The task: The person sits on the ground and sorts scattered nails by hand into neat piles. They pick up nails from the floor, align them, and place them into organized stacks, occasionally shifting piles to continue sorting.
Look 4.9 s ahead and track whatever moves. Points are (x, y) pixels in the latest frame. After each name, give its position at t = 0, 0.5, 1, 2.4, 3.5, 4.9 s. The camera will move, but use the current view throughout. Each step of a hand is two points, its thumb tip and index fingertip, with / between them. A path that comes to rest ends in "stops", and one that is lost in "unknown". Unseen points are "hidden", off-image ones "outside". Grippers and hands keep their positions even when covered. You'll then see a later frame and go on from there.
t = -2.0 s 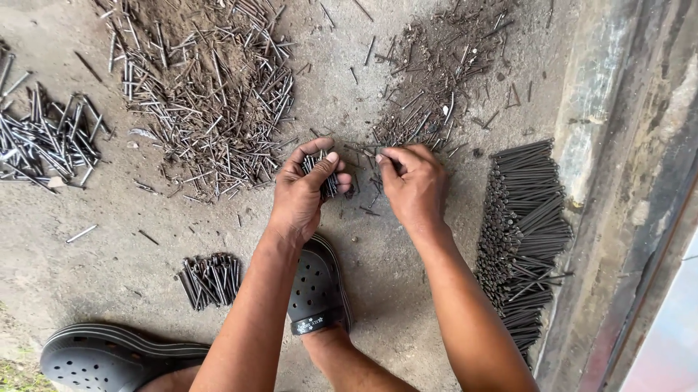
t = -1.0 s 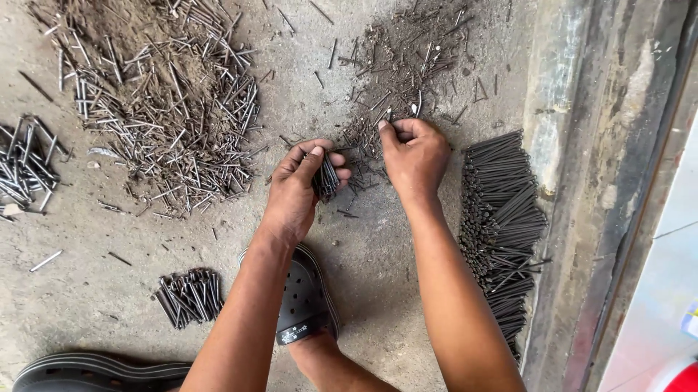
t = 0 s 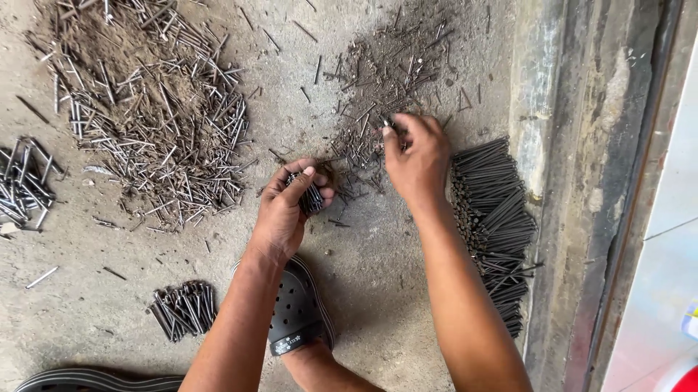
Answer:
bundle of short steel nails: (306, 194) (295, 201) (292, 202) (280, 210) (294, 215) (302, 225)
left hand: (310, 170)/(312, 163) (289, 178)/(298, 168) (286, 195)/(295, 170) (268, 194)/(284, 179) (302, 205)/(302, 188) (307, 215)/(310, 201)
right hand: (392, 133)/(395, 118) (378, 193)/(368, 162) (366, 231)/(352, 202) (333, 195)/(340, 184) (333, 218)/(333, 216) (450, 141)/(450, 109)

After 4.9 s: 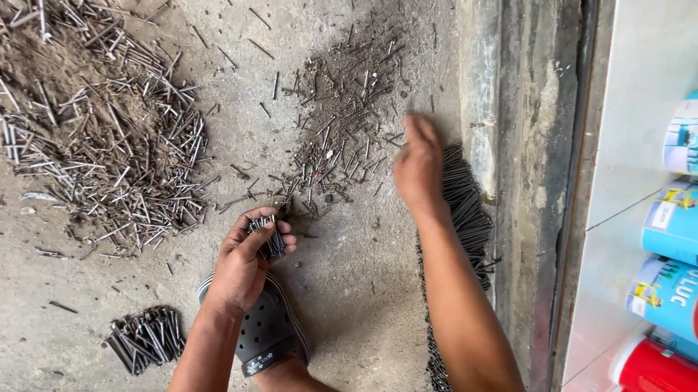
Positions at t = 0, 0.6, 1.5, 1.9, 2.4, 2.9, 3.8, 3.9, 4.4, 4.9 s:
bundle of short steel nails: (266, 236) (258, 239) (274, 208) (271, 209) (251, 219) (220, 222) (203, 232) (203, 231) (216, 229) (217, 232)
left hand: (270, 226)/(273, 211) (258, 229)/(262, 212) (283, 211)/(281, 181) (282, 208)/(275, 184) (249, 217)/(254, 189) (232, 218)/(222, 190) (206, 234)/(204, 200) (204, 232)/(203, 199) (225, 227)/(218, 198) (232, 226)/(224, 204)
right hand: (406, 146)/(404, 115) (361, 183)/(388, 164) (357, 135)/(345, 112) (349, 159)/(328, 130) (377, 191)/(368, 171) (350, 194)/(334, 183) (308, 246)/(299, 229) (308, 229)/(299, 215) (294, 175)/(290, 170) (312, 171)/(319, 160)

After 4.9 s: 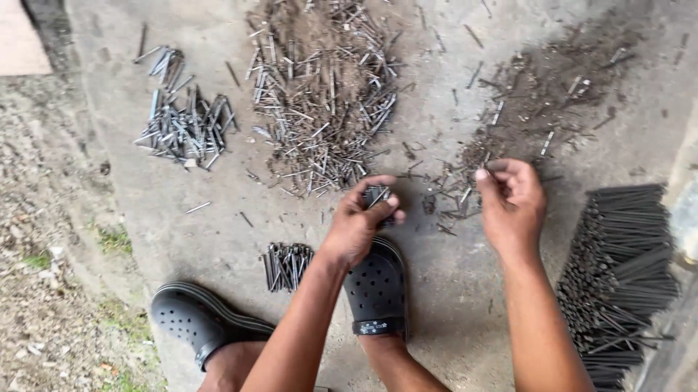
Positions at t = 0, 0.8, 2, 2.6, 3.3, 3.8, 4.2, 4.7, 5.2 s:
bundle of short steel nails: (377, 204) (321, 212) (310, 209) (156, 206) (198, 213) (198, 214) (197, 215) (199, 218) (201, 211)
left hand: (393, 203)/(390, 181) (298, 187)/(320, 185) (298, 205)/(305, 181) (150, 218)/(147, 191) (190, 216)/(182, 196) (204, 229)/(175, 189) (211, 237)/(170, 198) (210, 234)/(178, 199) (212, 227)/(207, 204)
right hand: (482, 174)/(493, 164) (346, 174)/(342, 168) (316, 207)/(317, 198) (348, 228)/(348, 214) (345, 236)/(347, 222) (341, 240)/(340, 225) (350, 240)/(353, 222) (369, 240)/(371, 224) (374, 237)/(378, 223)

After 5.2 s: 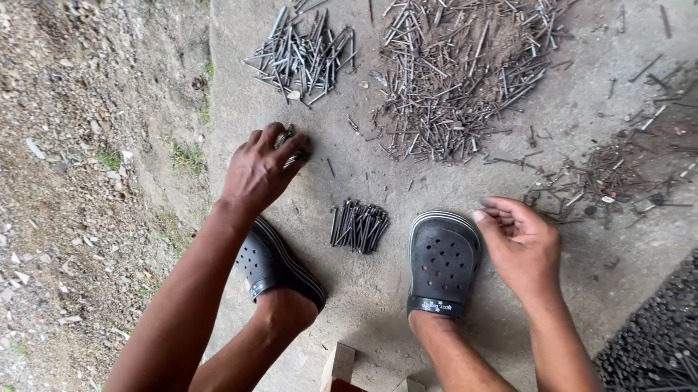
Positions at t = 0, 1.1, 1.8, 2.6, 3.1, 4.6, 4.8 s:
left hand: (301, 164)/(303, 139) (387, 149)/(400, 130) (429, 53)/(433, 29) (416, 23)/(424, 0) (292, 15)/(301, 8) outside outside
right hand: (479, 215)/(487, 201) (447, 169)/(444, 147) (476, 41)/(486, 39) (486, 131)/(490, 126) (371, 244)/(378, 219) outside outside

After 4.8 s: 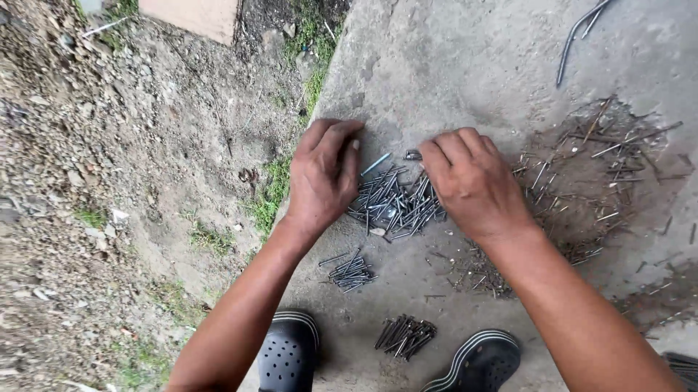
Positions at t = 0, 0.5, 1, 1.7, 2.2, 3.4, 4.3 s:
bundle of short steel nails: (351, 271) (351, 271) (358, 272) (358, 273) (358, 273) (360, 283) (359, 286)
small bunch of long thick nails: (414, 156) (442, 147) (428, 149) stops
left hand: (353, 141)/(363, 127) (334, 166)/(340, 151) (349, 277)/(354, 257) (357, 301)/(362, 262) (355, 298)/(376, 259) (355, 288)/(369, 267) (414, 251)/(426, 232)
right hand: (427, 157)/(424, 150) (449, 156)/(453, 149) (366, 292)/(369, 289) (361, 308)/(371, 287) (392, 306)/(396, 286) (387, 283)/(393, 267) (406, 273)/(410, 267)

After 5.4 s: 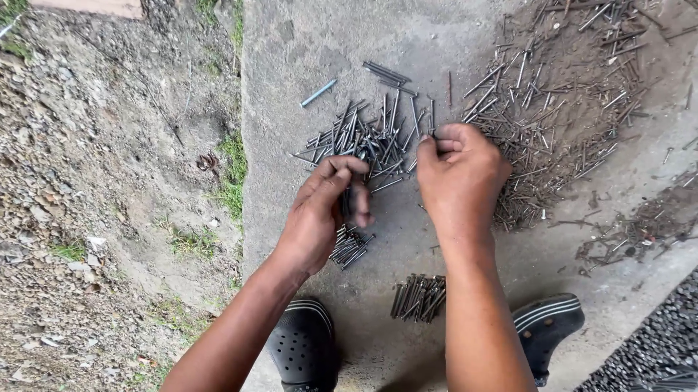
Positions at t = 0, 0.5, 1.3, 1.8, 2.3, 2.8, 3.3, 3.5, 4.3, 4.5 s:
handful of medium steel nails: (348, 203) (357, 197) (379, 220) (374, 219) (344, 211) (337, 203) (343, 192) (356, 190) (372, 279) (354, 279)
single shiny steel nail: hidden hidden hidden hidden hidden (426, 122) (444, 135) (389, 171) (403, 235) (406, 241)
left hand: (344, 171)/(364, 168) (357, 166)/(383, 159) (383, 196)/(406, 198) (378, 205)/(399, 210) (346, 174)/(368, 167) (328, 177)/(344, 170) (342, 164)/(367, 153) (351, 160)/(382, 155) (391, 254)/(401, 261) (367, 241)/(386, 236)
right hand: (424, 141)/(433, 137) (429, 179)/(427, 178) (400, 231)/(399, 228) (389, 216)/(397, 209) (436, 148)/(433, 143) (411, 126)/(430, 115) (439, 157)/(433, 158) (424, 177)/(425, 176) (396, 243)/(401, 243) (410, 240)/(424, 237)

